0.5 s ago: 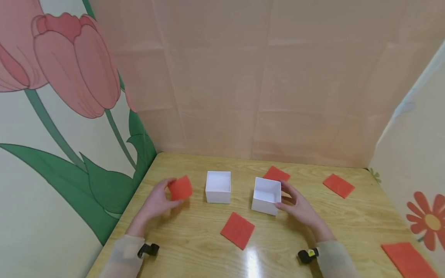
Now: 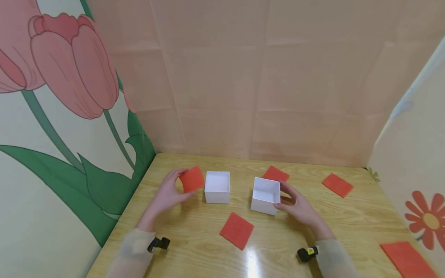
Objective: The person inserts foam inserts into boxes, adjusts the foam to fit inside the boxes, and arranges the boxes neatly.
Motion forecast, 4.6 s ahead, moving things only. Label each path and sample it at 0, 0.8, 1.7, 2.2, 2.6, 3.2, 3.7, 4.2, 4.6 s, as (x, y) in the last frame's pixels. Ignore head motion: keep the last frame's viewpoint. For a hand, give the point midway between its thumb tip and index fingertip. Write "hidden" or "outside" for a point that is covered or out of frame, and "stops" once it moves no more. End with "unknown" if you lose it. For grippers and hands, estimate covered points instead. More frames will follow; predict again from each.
red square foam insert: (192, 179) (244, 184) (268, 190) (268, 190) (267, 191) (269, 192) stops
left hand: (199, 181) (250, 185) (276, 189) (275, 187) (275, 189) (277, 190) (277, 191) (276, 191) (281, 191)

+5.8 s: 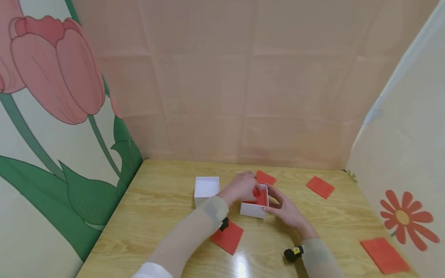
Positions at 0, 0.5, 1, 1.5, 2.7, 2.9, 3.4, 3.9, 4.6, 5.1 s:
left hand: (268, 197) (267, 198) (262, 198) (261, 191) (243, 226) (241, 231) (234, 237) stops

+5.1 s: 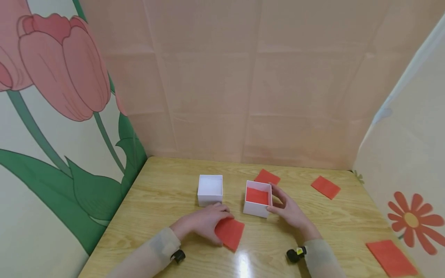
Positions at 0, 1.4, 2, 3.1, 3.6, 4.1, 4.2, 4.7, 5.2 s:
red square foam insert: (229, 233) (242, 210) (258, 193) (260, 193) (260, 193) (264, 195) stops
left hand: (237, 232) (248, 209) (264, 192) (267, 193) (269, 192) (277, 193) (277, 193) (277, 197) (274, 198)

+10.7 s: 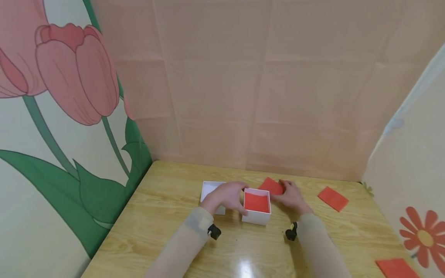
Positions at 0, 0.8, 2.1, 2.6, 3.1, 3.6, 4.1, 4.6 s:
red square foam insert: (272, 187) (273, 190) (269, 194) (262, 198) (258, 198) stops
right hand: (283, 188) (283, 192) (279, 196) (272, 199) (268, 198) (266, 200) (265, 198) (273, 198)

